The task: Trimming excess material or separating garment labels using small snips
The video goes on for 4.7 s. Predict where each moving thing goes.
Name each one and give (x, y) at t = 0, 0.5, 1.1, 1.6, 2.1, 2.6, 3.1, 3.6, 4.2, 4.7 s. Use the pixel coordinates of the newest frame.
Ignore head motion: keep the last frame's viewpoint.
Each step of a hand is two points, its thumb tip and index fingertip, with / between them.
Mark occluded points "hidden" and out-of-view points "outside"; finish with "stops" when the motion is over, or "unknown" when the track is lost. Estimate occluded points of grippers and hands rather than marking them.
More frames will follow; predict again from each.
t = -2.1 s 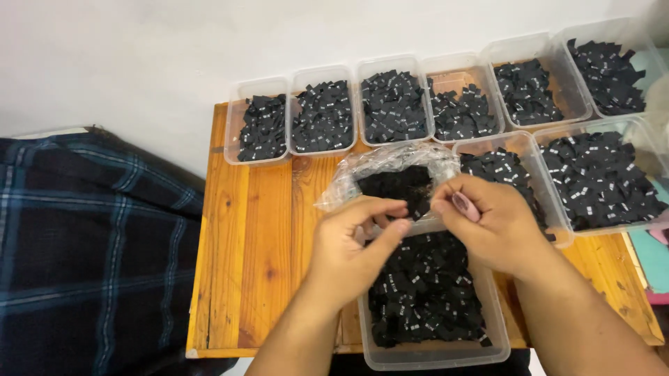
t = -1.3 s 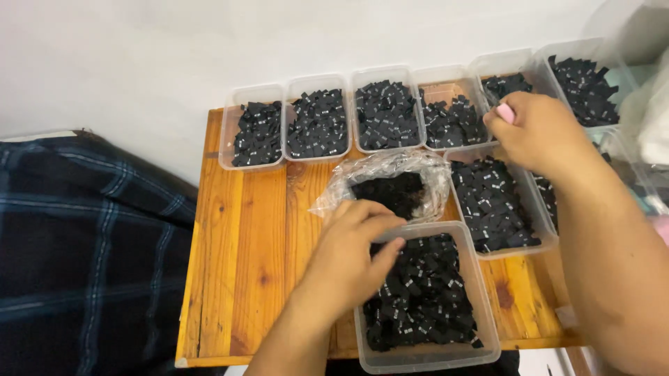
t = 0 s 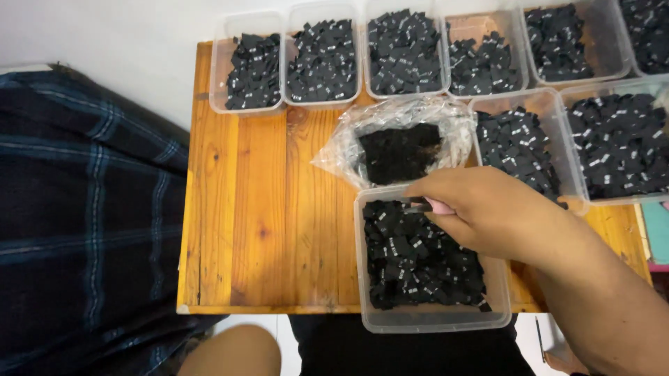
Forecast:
pink-handled thread snips: (433, 206) (396, 239) (396, 239) (458, 201) (473, 208) (473, 223) (471, 214) (469, 211) (472, 202) (476, 191)
small black garment label: hidden hidden hidden (409, 211) (425, 213) (422, 222) (427, 219) (425, 214) (427, 208) (430, 196)
right hand: (434, 213)/(408, 200) (405, 245)/(400, 238) (406, 246)/(400, 237) (424, 211)/(420, 209) (431, 219)/(432, 212) (427, 237)/(418, 214) (429, 240)/(415, 193) (432, 230)/(415, 192) (433, 210)/(423, 176) (438, 199)/(437, 195)

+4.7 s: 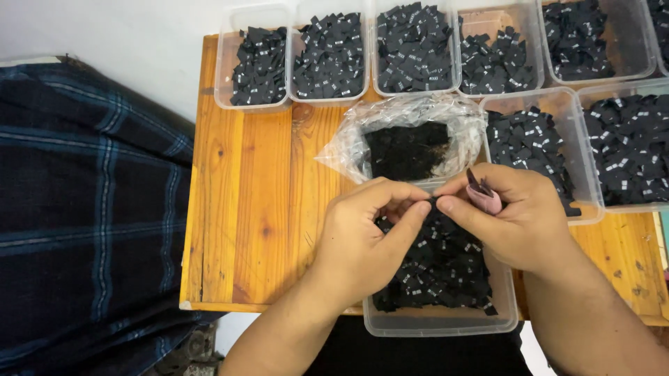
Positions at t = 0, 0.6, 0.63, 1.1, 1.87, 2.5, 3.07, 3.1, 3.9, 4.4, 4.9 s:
pink-handled thread snips: (482, 194) (468, 153) (467, 155) (472, 162) (476, 164) (454, 177) (442, 184) (442, 184) (445, 185) (445, 185) (446, 175)
small black garment label: (433, 200) (428, 161) (428, 162) (428, 162) (431, 162) (407, 155) (406, 165) (406, 165) (409, 168) (410, 168) (408, 158)
left hand: (424, 206)/(429, 198) (429, 167)/(431, 155) (427, 168)/(429, 156) (418, 166)/(423, 167) (425, 170)/(426, 166) (402, 157)/(404, 158) (400, 166)/(402, 170) (400, 166)/(403, 170) (402, 169)/(407, 176) (402, 170)/(407, 175) (401, 162)/(403, 156)
right hand: (442, 202)/(441, 197) (439, 160)/(437, 166) (439, 162)/(437, 167) (440, 165)/(440, 164) (443, 165)/(444, 167) (460, 172)/(425, 167) (434, 192)/(424, 177) (434, 193)/(423, 177) (432, 192)/(425, 177) (433, 191)/(426, 178) (439, 178)/(432, 174)

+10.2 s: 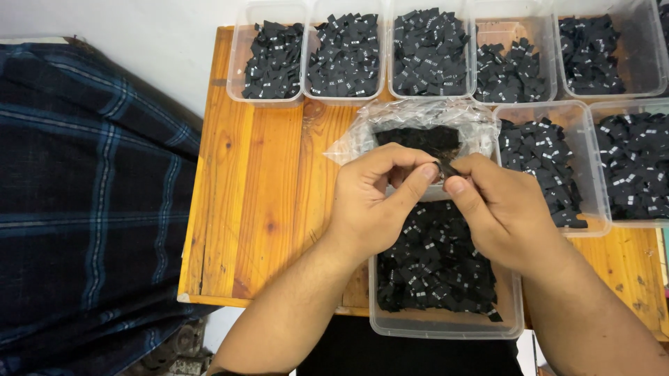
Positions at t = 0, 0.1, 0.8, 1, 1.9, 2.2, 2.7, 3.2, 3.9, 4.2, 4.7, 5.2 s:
pink-handled thread snips: (462, 178) (462, 177) (461, 179) (461, 179) (471, 179) (478, 175) (459, 177) (495, 180) (498, 180) (468, 175) (451, 184) (451, 186)
small black garment label: (438, 164) (438, 164) (437, 165) (438, 166) (419, 154) (429, 161) (416, 157) (448, 176) (452, 178) (430, 161) (422, 164) (424, 168)
left hand: (431, 168)/(435, 168) (430, 168)/(435, 168) (431, 170)/(436, 169) (433, 171)/(435, 171) (417, 162)/(426, 141) (425, 168)/(418, 157) (425, 165)/(421, 148) (442, 179)/(446, 168) (445, 180)/(445, 179) (425, 165)/(426, 165) (416, 164)/(417, 169) (420, 167)/(420, 174)
right hand: (455, 182)/(454, 180) (454, 183)/(453, 180) (454, 184)/(453, 181) (455, 183)/(454, 185) (451, 187)/(452, 166) (457, 180)/(458, 162) (461, 180)/(439, 165) (456, 180)/(461, 172) (464, 178)/(466, 177) (471, 182)/(446, 173) (449, 192)/(444, 185) (447, 194)/(443, 192)

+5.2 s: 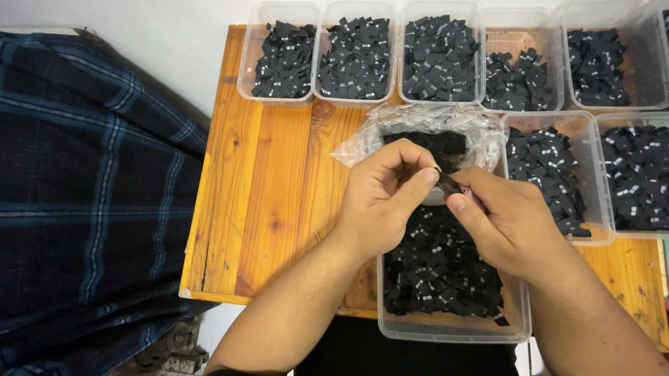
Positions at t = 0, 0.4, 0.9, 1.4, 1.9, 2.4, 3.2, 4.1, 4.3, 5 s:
right hand: (456, 198)/(451, 196) (459, 195)/(458, 198) (459, 193)/(465, 203) (462, 192)/(460, 196) (462, 191)/(459, 190) (462, 194)/(459, 191) (463, 193)/(460, 195) (463, 195)/(467, 203) (463, 195)/(471, 206) (463, 196)/(463, 197)

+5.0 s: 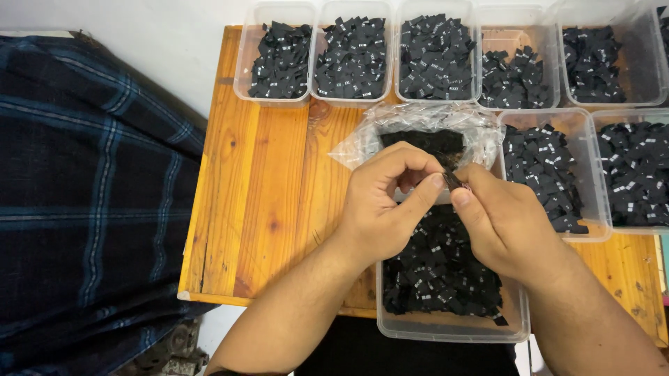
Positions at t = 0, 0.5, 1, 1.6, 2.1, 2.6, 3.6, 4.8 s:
small black garment label: (442, 173) (443, 175) (441, 172) (440, 172) (440, 170) (438, 169) (439, 168) (438, 160)
left hand: (438, 175)/(439, 183) (440, 177)/(440, 186) (437, 174)/(436, 182) (436, 173)/(436, 183) (437, 173)/(435, 181) (435, 171)/(432, 181) (434, 170)/(434, 174) (431, 165)/(433, 160)
right hand: (460, 194)/(460, 195) (461, 194)/(461, 198) (460, 194)/(460, 197) (457, 192)/(468, 206) (458, 191)/(463, 202) (457, 192)/(466, 204) (461, 188)/(466, 202) (460, 186)/(457, 182)

